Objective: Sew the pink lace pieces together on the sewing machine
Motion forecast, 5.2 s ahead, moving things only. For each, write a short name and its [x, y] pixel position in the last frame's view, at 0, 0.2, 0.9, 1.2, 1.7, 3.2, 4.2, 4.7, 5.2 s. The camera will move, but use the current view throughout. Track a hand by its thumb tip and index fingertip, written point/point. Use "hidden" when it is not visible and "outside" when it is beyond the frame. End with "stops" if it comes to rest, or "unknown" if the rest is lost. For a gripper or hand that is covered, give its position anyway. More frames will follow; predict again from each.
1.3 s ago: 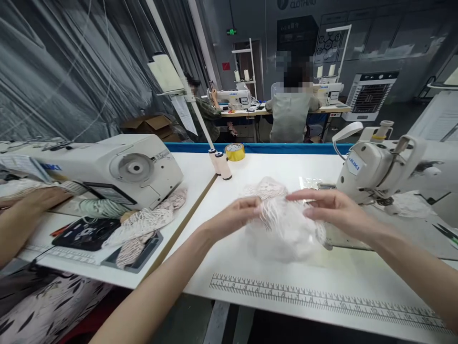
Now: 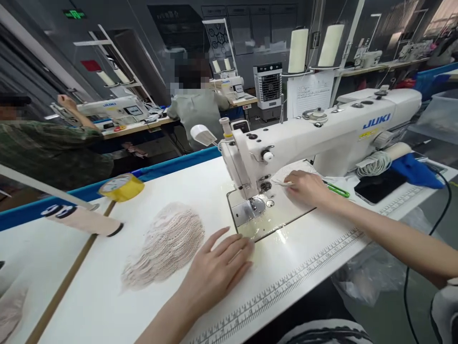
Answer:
pale pink lace piece: [288, 178] [286, 176] [266, 207] [266, 258] [263, 249] [270, 250] [265, 237] [267, 229] [267, 231]
left hand: [249, 260]/[257, 248] [267, 248]/[274, 239] [251, 226]/[254, 234] [258, 237]/[255, 240] [258, 232]/[252, 234] [256, 239]/[250, 226] [258, 232]/[262, 222] stops
right hand: [289, 188]/[284, 188] [287, 181]/[287, 181] [277, 206]/[276, 215] [259, 262]/[253, 271] [258, 229]/[261, 231] [259, 228]/[260, 233] [268, 218]/[265, 215] [281, 198]/[280, 200] [275, 212]/[268, 209]

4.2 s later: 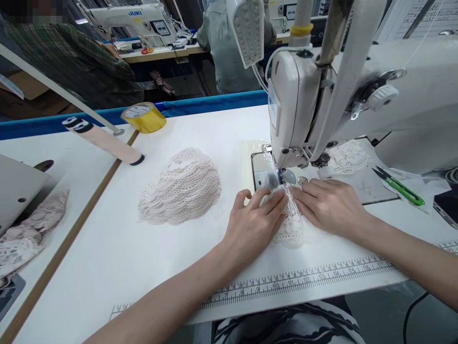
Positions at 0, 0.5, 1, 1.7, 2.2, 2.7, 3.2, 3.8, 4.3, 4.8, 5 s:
pale pink lace piece: [291, 218] [296, 211] [293, 211] [291, 211] [291, 209] [291, 208] [291, 203] [291, 191] [289, 188] stops
left hand: [283, 210]/[290, 199] [283, 209]/[291, 199] [282, 208]/[288, 196] [283, 205]/[287, 193] [284, 204]/[286, 192] [284, 204]/[286, 191] [284, 206]/[286, 191] [279, 202]/[279, 209] [286, 198]/[275, 203] [291, 195]/[282, 204] [289, 202]/[285, 211]
right hand: [299, 197]/[295, 192] [322, 178]/[318, 179] [309, 193]/[299, 185] [303, 196]/[292, 185] [302, 194]/[291, 180] [302, 193]/[291, 181] [309, 189]/[296, 180] [303, 194]/[302, 200] [304, 185]/[294, 185] [303, 188]/[295, 188] [304, 195]/[296, 193]

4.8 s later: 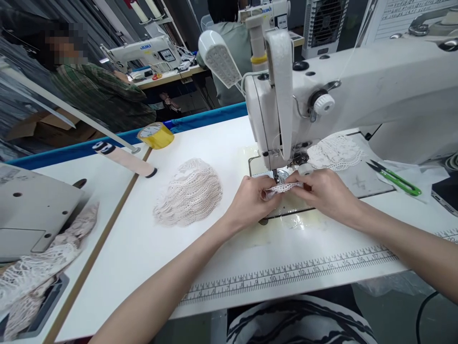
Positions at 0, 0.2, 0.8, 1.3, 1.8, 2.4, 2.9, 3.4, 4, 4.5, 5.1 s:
pale pink lace piece: [283, 184] [283, 186] [277, 191] [279, 188] [280, 183] [278, 183] [276, 181] [276, 180] [276, 179] [274, 178] [274, 191]
left hand: [281, 193]/[273, 202] [280, 200]/[278, 209] [278, 217]/[285, 205] [274, 203]/[282, 194] [275, 195]/[281, 191] [280, 212]/[286, 199] [280, 206]/[282, 192] [278, 208]/[281, 195] [278, 201]/[279, 190] [278, 198]/[277, 186] [267, 193]/[263, 191]
right hand: [293, 186]/[286, 187] [295, 193]/[288, 192] [295, 200]/[292, 205] [297, 191]/[286, 193] [287, 185]/[283, 186] [288, 196]/[284, 199] [288, 188]/[283, 193] [286, 197]/[282, 194] [284, 194]/[281, 187] [283, 194]/[280, 182] [295, 185]/[285, 184]

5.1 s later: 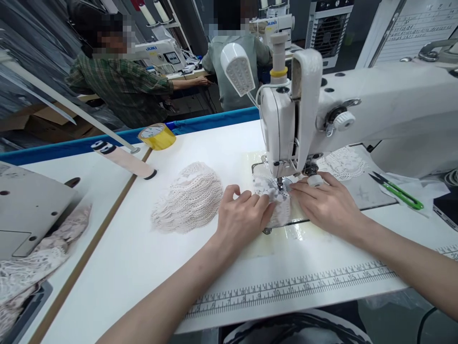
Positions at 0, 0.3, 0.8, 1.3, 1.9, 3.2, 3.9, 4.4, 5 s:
pale pink lace piece: [279, 199] [284, 210] [286, 212] [286, 207] [282, 202] [282, 191] [279, 190] [278, 187] [274, 179]
left hand: [273, 201]/[268, 199] [276, 205]/[282, 196] [284, 214]/[286, 199] [284, 212]/[284, 197] [288, 231]/[285, 218] [276, 211]/[284, 201] [280, 215]/[285, 205] [281, 216]/[284, 203] [280, 204]/[279, 189]
right hand: [301, 194]/[290, 193] [293, 207]/[284, 204] [294, 201]/[287, 194] [295, 201]/[290, 197] [300, 206]/[288, 208] [296, 206]/[286, 205] [296, 206]/[285, 204] [291, 205]/[285, 202] [289, 201]/[283, 192]

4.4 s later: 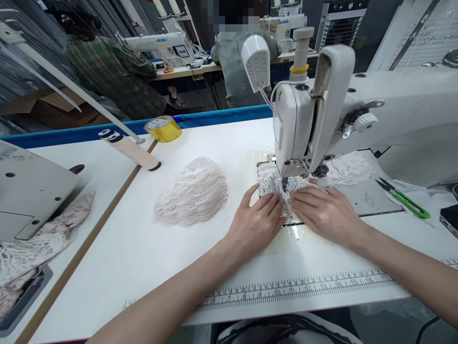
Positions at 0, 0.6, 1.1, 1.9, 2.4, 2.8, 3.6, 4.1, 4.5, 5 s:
pale pink lace piece: [284, 187] [280, 179] [276, 175] [276, 208] [272, 207] [275, 207] [300, 233] [299, 242] [306, 240] [300, 238]
left hand: [286, 217]/[288, 203] [285, 204]/[284, 189] [285, 204]/[281, 188] [288, 231]/[282, 232] [281, 219]/[274, 223] [261, 197]/[264, 187] [283, 218]/[272, 210] [278, 210]/[281, 213] [284, 211]/[282, 211] [279, 213]/[279, 220]
right hand: [296, 206]/[290, 203] [294, 202]/[288, 193] [297, 200]/[292, 192] [324, 166]/[319, 161] [335, 179]/[328, 178] [347, 224]/[343, 237] [317, 208]/[302, 215] [312, 230]/[298, 232] [290, 210]/[292, 214] [298, 218]/[289, 207]

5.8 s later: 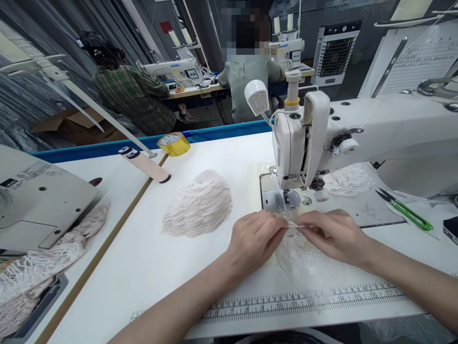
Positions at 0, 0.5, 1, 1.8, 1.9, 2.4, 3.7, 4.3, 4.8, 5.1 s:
pale pink lace piece: [301, 248] [306, 256] [309, 248] [300, 230] [299, 226] [299, 221] [301, 216] [294, 205] [297, 200] [297, 205]
left hand: [283, 226]/[287, 227] [286, 231]/[290, 236] [289, 229]/[288, 225] [289, 227]/[294, 218] [292, 231]/[292, 220] [295, 227]/[292, 214] [293, 223]/[292, 206] [284, 217]/[293, 206] [285, 201]/[290, 208] [285, 210]/[290, 211]
right hand: [304, 229]/[297, 226] [311, 242]/[307, 252] [297, 215]/[299, 221] [301, 212]/[295, 205] [298, 211]/[296, 201] [300, 207]/[295, 194] [302, 204]/[297, 191] [307, 210]/[298, 209] [298, 210]/[296, 199] [304, 213]/[295, 212]

